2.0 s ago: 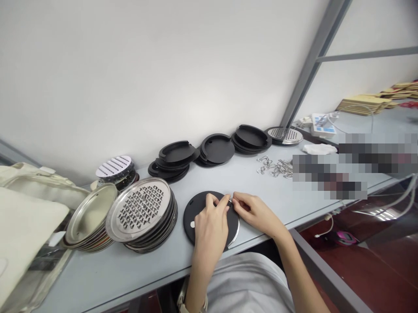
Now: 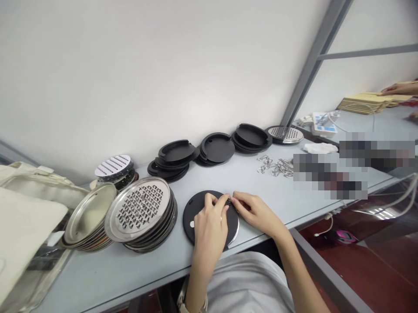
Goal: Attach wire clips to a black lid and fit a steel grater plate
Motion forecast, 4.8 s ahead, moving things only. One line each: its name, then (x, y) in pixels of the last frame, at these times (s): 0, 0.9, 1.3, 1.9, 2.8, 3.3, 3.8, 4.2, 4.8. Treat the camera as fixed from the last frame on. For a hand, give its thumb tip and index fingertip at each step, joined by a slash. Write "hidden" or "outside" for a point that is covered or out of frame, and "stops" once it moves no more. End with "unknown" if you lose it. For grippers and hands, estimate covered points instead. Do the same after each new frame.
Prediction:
left hand: (225, 206)/(229, 195) (224, 207)/(231, 196) (225, 206)/(229, 196) (225, 207)/(229, 197) (225, 207)/(230, 195) (224, 207)/(230, 196) (223, 207)/(230, 196) (221, 204)/(221, 201) (226, 208)/(233, 196)

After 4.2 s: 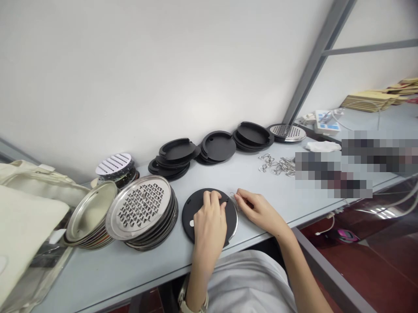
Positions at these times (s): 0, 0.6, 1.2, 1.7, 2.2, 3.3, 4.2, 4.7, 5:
left hand: (222, 203)/(222, 200) (227, 207)/(234, 195) stops

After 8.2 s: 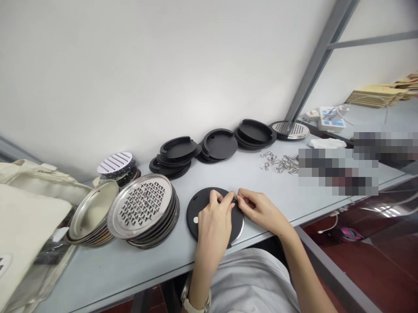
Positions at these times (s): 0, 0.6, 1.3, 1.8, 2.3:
left hand: (230, 204)/(235, 194) (230, 204)/(235, 195) (230, 204)/(235, 194) (230, 204)/(236, 194) (230, 203)/(227, 202)

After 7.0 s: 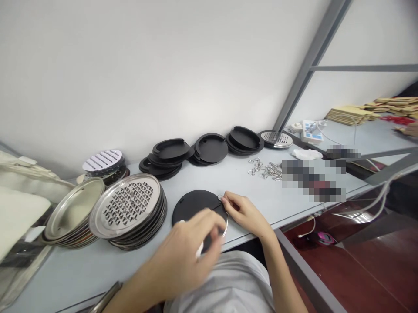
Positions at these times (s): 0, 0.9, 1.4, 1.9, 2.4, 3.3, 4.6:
round black lid with white sticker: (199, 219) (204, 232) stops

